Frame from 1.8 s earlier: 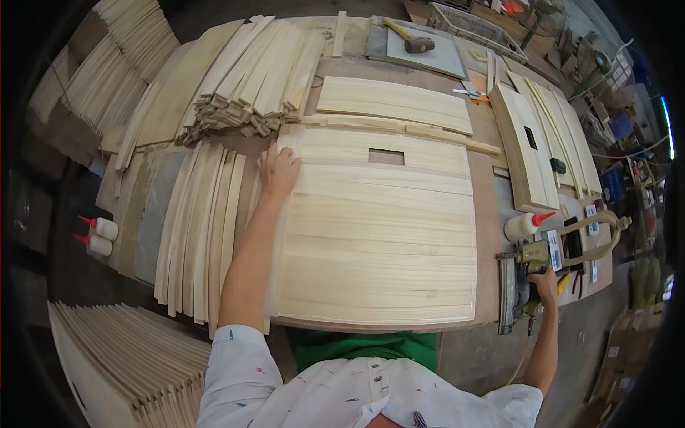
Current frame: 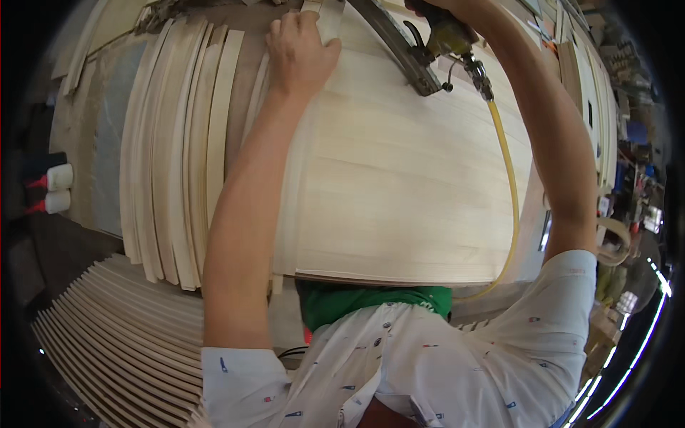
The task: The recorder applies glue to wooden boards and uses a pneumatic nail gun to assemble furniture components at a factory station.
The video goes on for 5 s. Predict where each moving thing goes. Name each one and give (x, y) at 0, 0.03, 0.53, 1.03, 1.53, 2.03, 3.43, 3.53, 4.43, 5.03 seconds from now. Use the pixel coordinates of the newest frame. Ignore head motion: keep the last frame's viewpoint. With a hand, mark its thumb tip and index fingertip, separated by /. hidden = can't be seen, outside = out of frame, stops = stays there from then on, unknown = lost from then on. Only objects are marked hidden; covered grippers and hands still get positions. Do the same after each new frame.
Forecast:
olive pneumatic nail gun: (437, 27) (434, 27) (528, 174) (507, 282) (507, 278) (502, 279) (515, 270) (521, 270) (538, 276) (540, 272)
thin pale wooden strip: (298, 155) (297, 155) (287, 159) (295, 181) (281, 177) (283, 197) (252, 158) (253, 165) (283, 226) (283, 235)
left hand: (329, 41)/(315, 19) (330, 40)/(315, 18) (330, 50)/(312, 15) (292, 214)/(288, 190) (304, 174)/(307, 155) (303, 177)/(304, 166) (239, 230)/(239, 211) (242, 239)/(242, 219) (279, 258)/(285, 245) (282, 257)/(286, 247)
right hand: outside outside (531, 190)/(528, 177) (505, 291)/(512, 284) (501, 289)/(508, 280) (496, 291)/(503, 284) (507, 275)/(509, 274) (516, 277)/(518, 276) (534, 280)/(535, 281) (536, 276)/(537, 278)

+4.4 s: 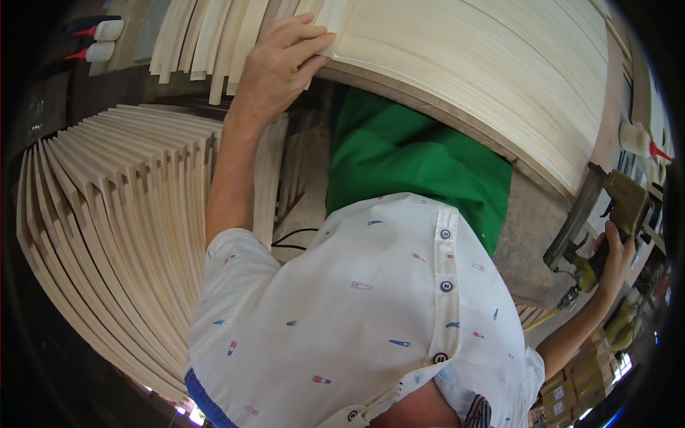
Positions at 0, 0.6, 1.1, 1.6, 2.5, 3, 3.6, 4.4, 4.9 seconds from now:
olive pneumatic nail gun: (621, 205) (621, 205) (621, 204) (631, 206) (387, 21) (425, 24) (563, 72) (565, 79) (563, 79)
thin pale wooden strip: (337, 13) (335, 20) (338, 11) (337, 4) (329, 46) outside outside outside outside
left hand: (321, 57)/(334, 35) (325, 54)/(334, 36) (321, 53)/(331, 36) (331, 17)/outside outside (363, 1)/outside outside outside outside
right hand: (612, 220)/(610, 225) (612, 219)/(610, 225) (611, 219)/(609, 223) (620, 220)/(620, 221) (390, 57)/(418, 48) (442, 65)/(450, 42) (566, 110)/(567, 98) stops

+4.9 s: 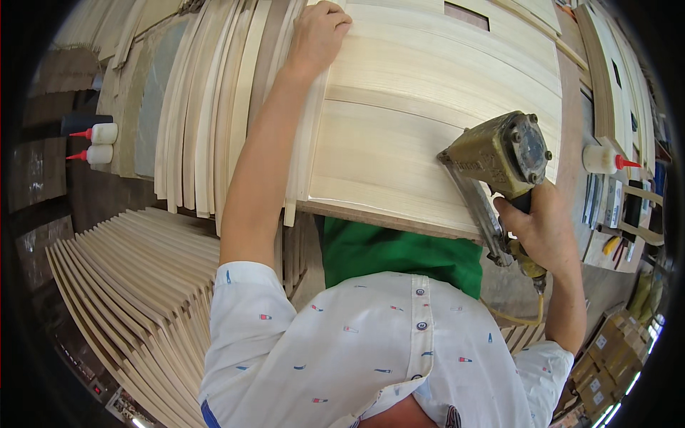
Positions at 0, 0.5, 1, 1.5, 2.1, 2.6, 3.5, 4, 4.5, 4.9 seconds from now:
olive pneumatic nail gun: (503, 167) (505, 163) (505, 164) (504, 166) (506, 159) outside outside outside (371, 16) (364, 49)
thin pale wooden strip: (316, 89) (317, 87) (317, 87) (317, 89) (316, 75) (322, 72) (323, 85) (317, 88) (315, 92) (316, 95)
left hand: (349, 25)/(347, 20) (347, 22)/(347, 18) (349, 21)/(347, 18) (348, 22)/(346, 20) (326, 30)/(308, 8) (332, 43)/(311, 16) (324, 40)/(312, 15) (319, 35)/(308, 14) (316, 32)/(308, 13) (313, 33)/(305, 13)
right hand: (504, 203)/(510, 183) (505, 202)/(511, 183) (504, 204)/(511, 183) (504, 200)/(510, 186) (509, 195)/(514, 187) outside outside outside (374, 21)/(382, 22) (361, 70)/(380, 68)

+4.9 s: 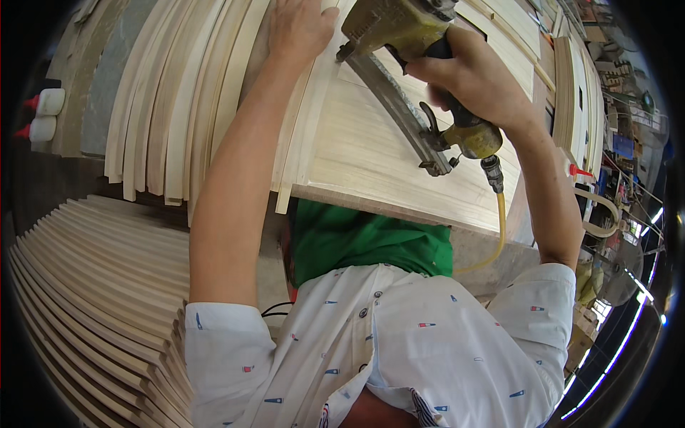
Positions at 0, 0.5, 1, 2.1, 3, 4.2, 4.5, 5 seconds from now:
olive pneumatic nail gun: (412, 43) (401, 81) (433, 116) (548, 210) (547, 221) (552, 213) (578, 128) (557, 77)
thin pale wooden strip: hidden hidden hidden outside (466, 12) (458, 10) (456, 11) (449, 6)
left hand: (329, 8)/outside (343, 12)/outside (343, 7)/outside (271, 19)/(265, 12) (475, 21)/(483, 18) (499, 43)/(502, 38) (503, 45)/(503, 37) (502, 43)/(504, 27)
right hand: (409, 62)/(418, 64) (408, 118)/(419, 112) (437, 162)/(446, 147) (541, 223)/(540, 227) (539, 231)/(538, 233) (547, 226)/(543, 231) (574, 140)/(568, 145) (557, 79)/(554, 84)

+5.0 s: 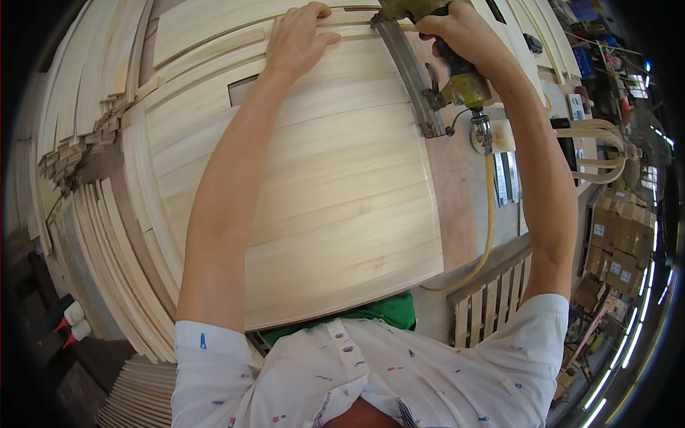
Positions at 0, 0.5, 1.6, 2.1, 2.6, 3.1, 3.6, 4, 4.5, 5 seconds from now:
olive pneumatic nail gun: (426, 24) (428, 8) (164, 62) (296, 0) (446, 65) (521, 190) (516, 183) (521, 170) (520, 172) (514, 185)
thin pale wooden strip: (257, 50) (218, 75) (181, 82) (208, 110) stops
thin pale wooden strip: hidden hidden hidden hidden hidden (132, 242) (132, 263) (336, 301) (324, 296) (329, 297)
left hand: (339, 36)/(328, 13) (203, 110)/(179, 89) (196, 107)/(165, 89) (191, 112)/(161, 92) (180, 111)/(165, 101) (143, 213)/(131, 205) (137, 248)/(124, 242) (360, 302)/(371, 298) (349, 297)/(359, 295) (340, 299)/(352, 293)
right hand: (426, 28)/(429, 36) (431, 30)/(438, 38) (155, 67)/(164, 63) (296, 13)/(313, 15) (455, 89)/(464, 97) (517, 209)/(520, 210) (514, 202)/(516, 207) (522, 190)/(522, 193) (522, 188)/(523, 193) (515, 202)/(516, 199)

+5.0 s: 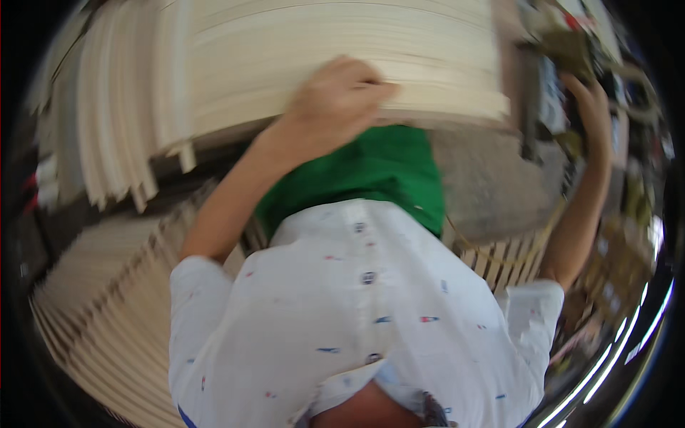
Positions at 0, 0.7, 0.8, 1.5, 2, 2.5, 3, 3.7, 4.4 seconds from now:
olive pneumatic nail gun: (563, 62) (561, 117) (560, 117) (561, 133) (551, 136) (547, 118) (309, 48) (214, 90) (391, 70)
thin pale wooden strip: (359, 96) (347, 94) (346, 92) (349, 85) (351, 81) (324, 76) (310, 79) (336, 68) (336, 76)
left hand: (372, 106)/(393, 91) (449, 117)/(465, 104) (449, 113)/(462, 104) (451, 109)/(461, 104) (454, 110)/(465, 103) (226, 117)/(216, 81) (201, 128)/(194, 111) (210, 126)/(202, 109) (205, 128)/(200, 106)
right hand: (565, 76)/(565, 82) (563, 75)/(563, 84) (562, 76)/(562, 85) (555, 156)/(556, 159) (544, 165)/(549, 166) (543, 151)/(546, 145) (324, 90)/(342, 70) (235, 125)/(262, 102) (412, 116)/(429, 100)

